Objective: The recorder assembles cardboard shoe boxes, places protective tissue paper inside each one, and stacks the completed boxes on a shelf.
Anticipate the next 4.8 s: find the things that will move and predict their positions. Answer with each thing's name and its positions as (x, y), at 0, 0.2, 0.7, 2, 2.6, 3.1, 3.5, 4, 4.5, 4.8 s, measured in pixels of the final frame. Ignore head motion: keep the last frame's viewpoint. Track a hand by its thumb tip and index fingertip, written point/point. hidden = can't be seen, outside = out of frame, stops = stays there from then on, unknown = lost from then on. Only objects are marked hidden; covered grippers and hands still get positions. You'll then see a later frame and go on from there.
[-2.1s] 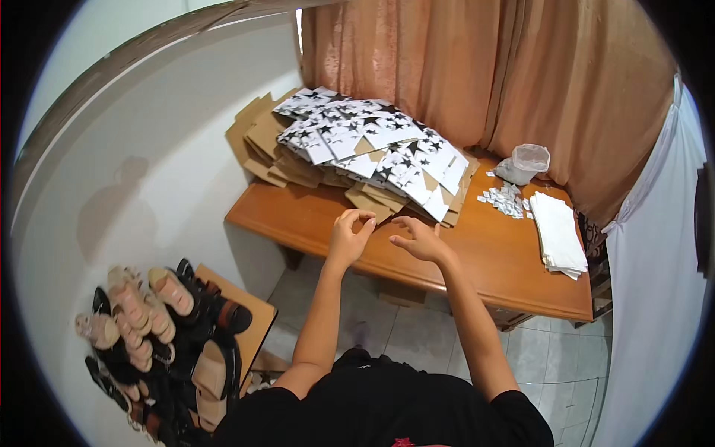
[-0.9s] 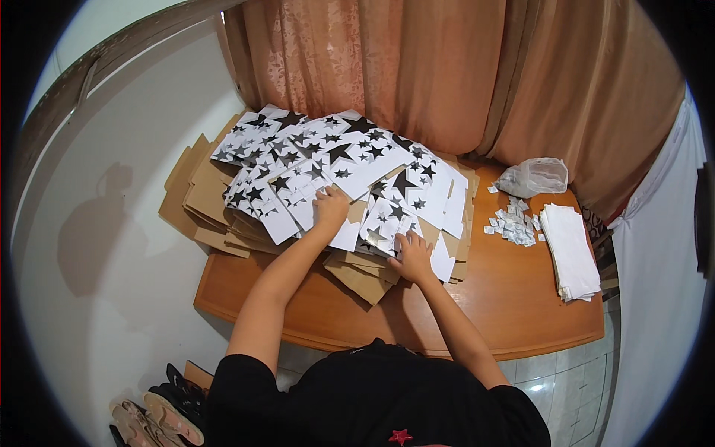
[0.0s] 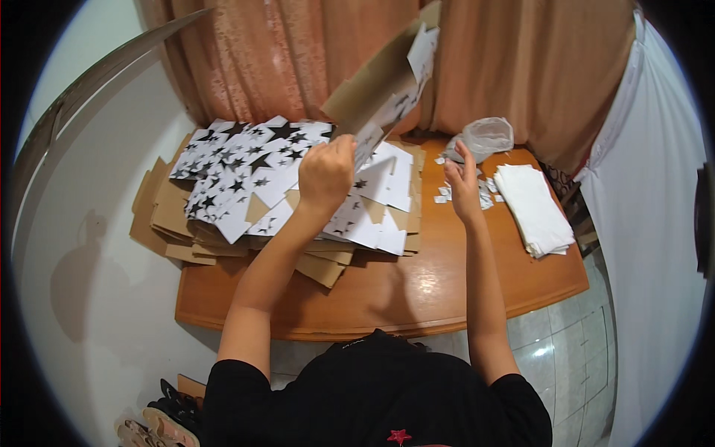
white cardboard shoe box with black stars: (385, 86) (486, 157) (520, 240) (485, 254) (481, 252) (485, 252) (480, 256) (483, 259) stops
left hand: (355, 146)/(348, 148) (443, 205)/(443, 199) (489, 292)/(475, 283) (397, 238)/(400, 233) (392, 257)/(392, 254) (447, 271)/(439, 264) (460, 292)/(433, 269) (461, 298)/(434, 268) (460, 303)/(425, 255) (458, 303)/(419, 255)
right hand: (444, 163)/(456, 143) (489, 169)/(508, 164) (516, 242)/(516, 240) (534, 261)/(528, 265) (527, 264)/(524, 260) (516, 265)/(506, 272) (515, 267)/(500, 272) (517, 269)/(513, 274) (517, 235)/(536, 220) (515, 242)/(517, 234)

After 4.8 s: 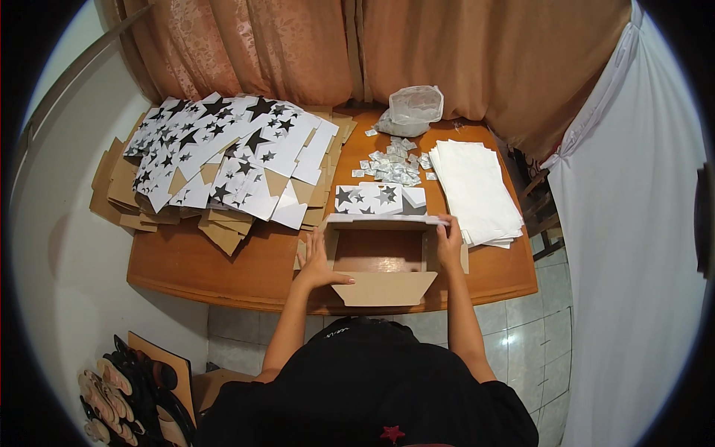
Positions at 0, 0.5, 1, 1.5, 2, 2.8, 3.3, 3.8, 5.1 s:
left hand: (353, 287)/(320, 230) (374, 281)/(358, 230) (387, 279)/(385, 247) (386, 288)/(383, 255) (388, 286)/(379, 242) (356, 257)/(344, 231) (328, 244)/(316, 226) (362, 273)/(356, 254) (352, 244)/(328, 225)
right hand: (433, 227)/(440, 219) (426, 245)/(430, 234) (449, 242)/(457, 232) (447, 240)/(444, 233) (404, 244)/(422, 218) (400, 244)/(422, 217) (398, 245)/(422, 212) (398, 245)/(422, 213) (405, 239)/(423, 217)

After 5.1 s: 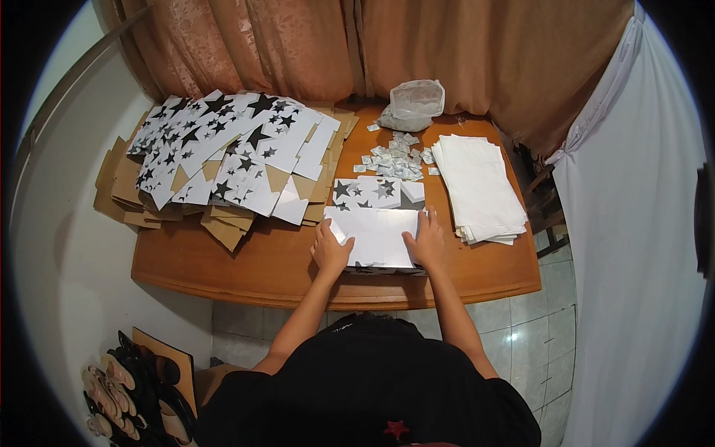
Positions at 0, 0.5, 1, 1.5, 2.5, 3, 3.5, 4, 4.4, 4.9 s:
white cardboard shoe box with black stars: (377, 230) (377, 229) (387, 215) (369, 198) (387, 211) (386, 213) (388, 213) (388, 248) stops
white tissue paper sheet: (479, 188) (479, 188) (479, 188) (479, 188) (479, 188) (481, 187) (486, 186) (421, 193) (399, 202) (393, 209)
left hand: (352, 239)/(329, 220) (339, 243)/(321, 238) (358, 245)/(320, 222) (400, 263)/(405, 241) (348, 238)/(328, 220) (345, 241)/(323, 224) (372, 241)/(359, 224) (358, 204)/(356, 208) (359, 225)/(349, 210) (353, 228)/(345, 211)
right hand: (407, 235)/(424, 212) (415, 231)/(437, 210) (432, 227)/(459, 215) (447, 217)/(438, 214) (439, 214)/(446, 205) (455, 219)/(461, 216) (481, 195)/(479, 190) (381, 228)/(382, 223) (374, 238)/(371, 233) (398, 202)/(393, 185)

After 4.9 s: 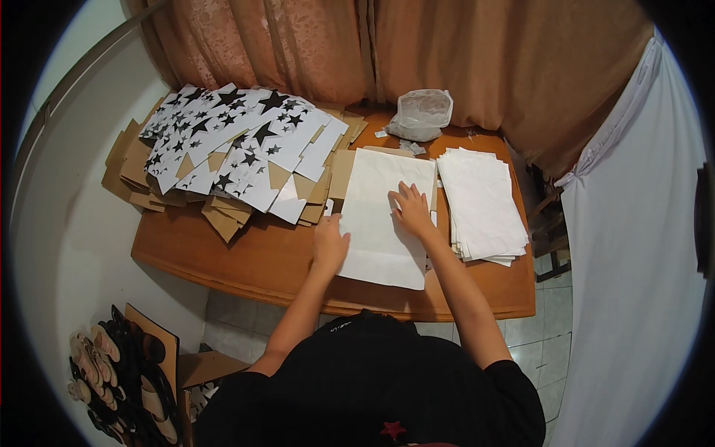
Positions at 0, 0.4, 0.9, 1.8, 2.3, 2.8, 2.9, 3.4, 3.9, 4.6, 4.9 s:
white tissue paper sheet: (387, 218) (381, 203) (386, 200) (382, 203) (385, 198) (382, 205) (383, 204) (381, 204) (382, 204) (380, 226) (375, 226)
small silica gel packet: hidden hidden hidden hidden hidden (451, 175) (453, 179) (382, 242) (382, 242) hidden hidden
left hand: (345, 234)/(339, 216) (397, 252)/(385, 251) (386, 228)/(381, 221) (349, 198)/(344, 189) (381, 214)/(378, 182) (384, 227)/(380, 190) (382, 222)/(375, 187) (351, 191)/(338, 172) (340, 193)/(333, 173) (336, 202)/(340, 201) (327, 207)/(335, 202)
right hand: (394, 212)/(391, 194) (391, 206)/(389, 189) (388, 207)/(387, 184) (406, 205)/(408, 190) (434, 188)/(434, 184) (446, 175)/(449, 170) (438, 176)/(442, 169) (412, 197)/(419, 188) (422, 197)/(427, 189) (428, 220)/(426, 219) (429, 222)/(425, 221)

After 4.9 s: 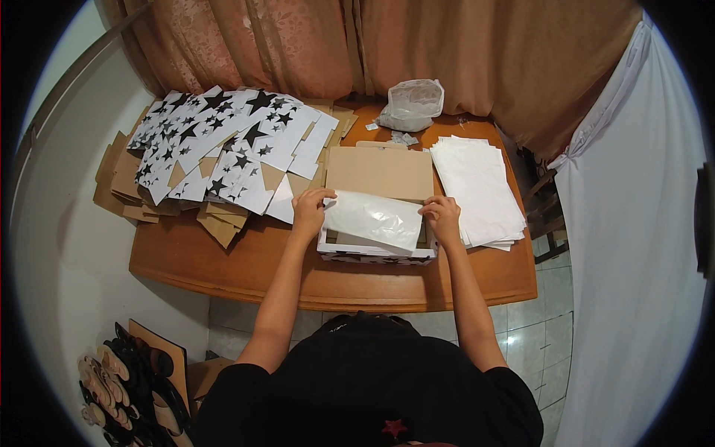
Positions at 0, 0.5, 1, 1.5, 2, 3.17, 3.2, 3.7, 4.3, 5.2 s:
white cardboard shoe box with black stars: (379, 207) (379, 207) (379, 207) (382, 214) (378, 231) (373, 232) (373, 232) (375, 234) (374, 231) (366, 251)
left hand: (325, 205)/(333, 199) (360, 230)/(359, 206) (363, 228)/(364, 214) (342, 223)/(333, 204) (334, 242)/(324, 232) (363, 274)/(369, 260) (363, 274)/(370, 260) (366, 265)/(365, 248) (371, 249)/(367, 239) (335, 249)/(326, 244)
right hand: (428, 212)/(424, 212) (396, 234)/(401, 200) (399, 221)/(401, 209) (423, 188)/(437, 180) (461, 197)/(434, 200) (405, 248)/(406, 235) (404, 248)/(406, 235) (389, 259)/(398, 241) (381, 248)/(385, 245) (393, 254)/(397, 239)

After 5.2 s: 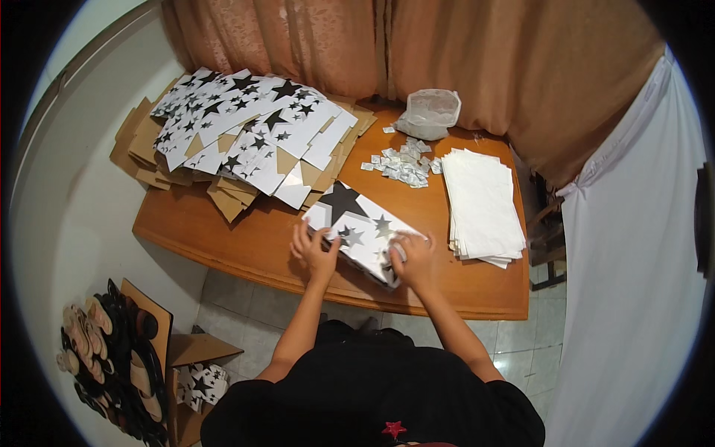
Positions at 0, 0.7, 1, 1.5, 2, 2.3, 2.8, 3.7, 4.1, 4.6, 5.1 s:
white cardboard shoe box with black stars: (362, 232) (308, 299) (187, 397) hidden hidden hidden hidden hidden hidden hidden hidden
left hand: (336, 239)/(328, 234) (313, 346)/(295, 325) (223, 439)/(193, 416) unknown
right hand: (391, 252)/(397, 239) (347, 347)/(350, 308) (256, 433)/(223, 395) unknown

